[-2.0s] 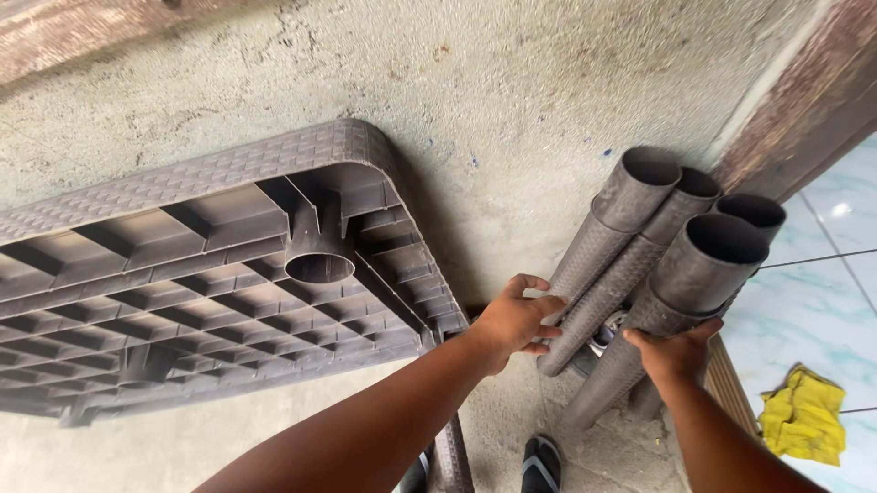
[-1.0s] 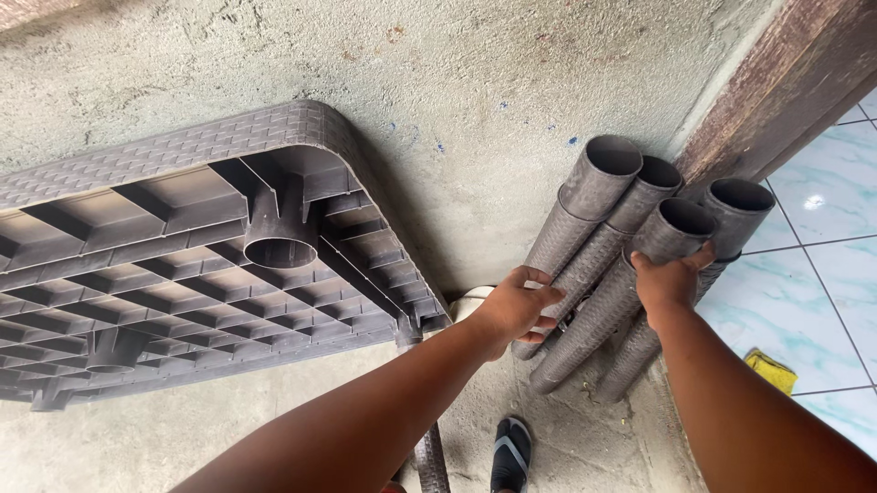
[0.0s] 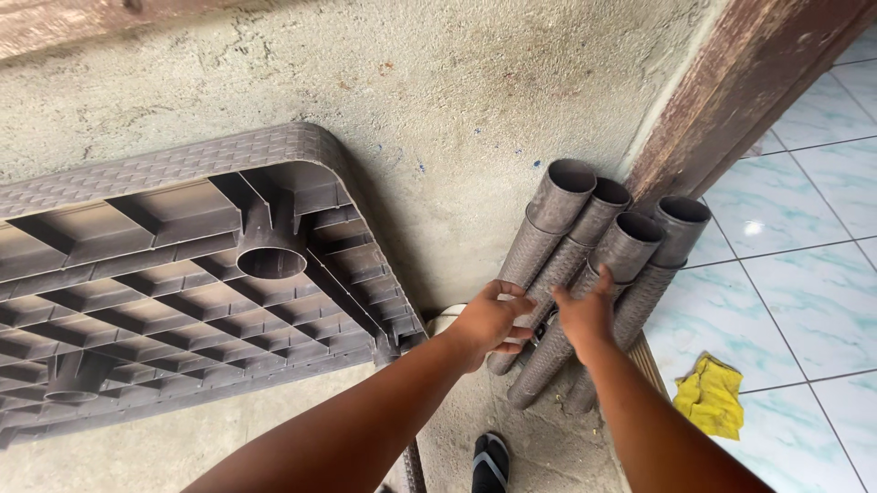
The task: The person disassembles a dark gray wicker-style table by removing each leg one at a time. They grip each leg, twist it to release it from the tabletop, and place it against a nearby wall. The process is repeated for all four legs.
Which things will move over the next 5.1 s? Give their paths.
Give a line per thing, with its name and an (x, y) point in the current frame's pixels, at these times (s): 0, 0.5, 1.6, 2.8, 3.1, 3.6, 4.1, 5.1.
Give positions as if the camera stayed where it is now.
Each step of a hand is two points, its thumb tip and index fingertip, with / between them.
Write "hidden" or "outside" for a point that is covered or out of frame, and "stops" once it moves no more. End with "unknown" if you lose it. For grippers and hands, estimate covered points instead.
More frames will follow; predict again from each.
dark gray wicker-style table leg: (578, 312) (565, 351) stops
dark gray wicker-style table leg: (412, 466) (412, 466) (412, 466) (412, 466) (412, 466) outside outside outside
left hand: (535, 302)/(526, 297) (424, 359)/(425, 343) outside outside outside outside outside outside
right hand: (553, 290)/(605, 270) (467, 327)/(518, 293) outside outside outside outside outside outside

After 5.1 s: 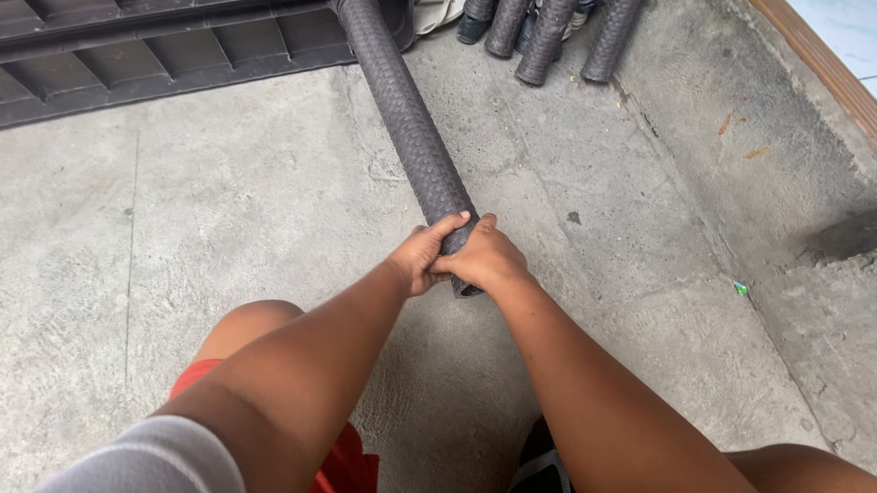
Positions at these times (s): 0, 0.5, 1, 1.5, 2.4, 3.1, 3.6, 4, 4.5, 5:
left hand: (466, 214)/(457, 231) (467, 194)/(464, 218) (468, 198)/(456, 217) (455, 192)/(464, 221) (467, 205)/(455, 223) (459, 194)/(466, 223) (461, 197)/(467, 223) (465, 201)/(465, 225) (452, 183)/(470, 206) (464, 191)/(468, 210)
right hand: (437, 269)/(489, 227) (442, 277)/(479, 240) (438, 279)/(471, 243) (432, 279)/(482, 226) (436, 284)/(472, 238) (423, 270)/(473, 203) (434, 274)/(473, 204) (432, 272)/(467, 212) (433, 273)/(475, 193) (433, 275)/(471, 197)

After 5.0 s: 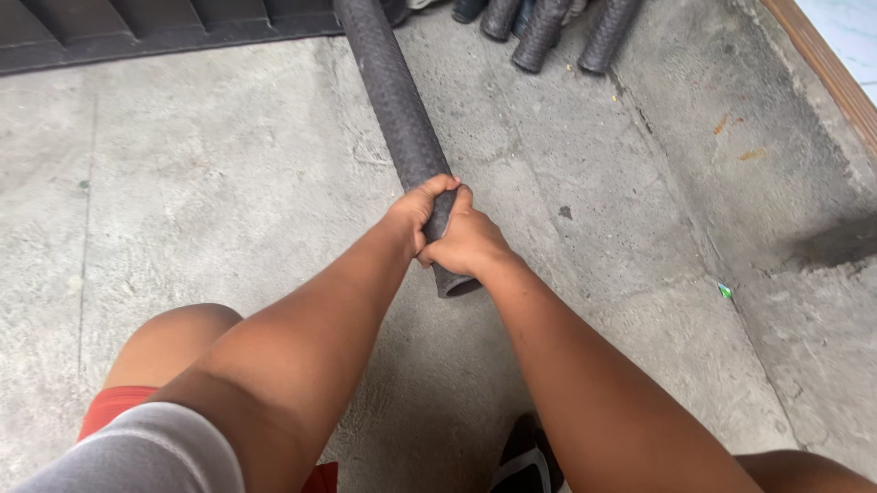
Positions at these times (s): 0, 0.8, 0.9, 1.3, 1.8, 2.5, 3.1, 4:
dark gray wicker-style table leg: (408, 130) (414, 127) (415, 129) (412, 129) (408, 127) (418, 138) (434, 159) (327, 15)
left hand: (459, 177)/(462, 197) (455, 169)/(460, 189) (455, 168)/(460, 186) (462, 176)/(424, 196) (451, 173)/(456, 202) (454, 174)/(448, 194) (465, 175)/(459, 204) (444, 64)/(399, 95)
right hand: (425, 265)/(466, 183) (430, 268)/(477, 192) (426, 268)/(472, 195) (433, 264)/(454, 226) (424, 261)/(468, 198) (437, 239)/(451, 233) (488, 285)/(508, 240) (523, 214)/(524, 145)

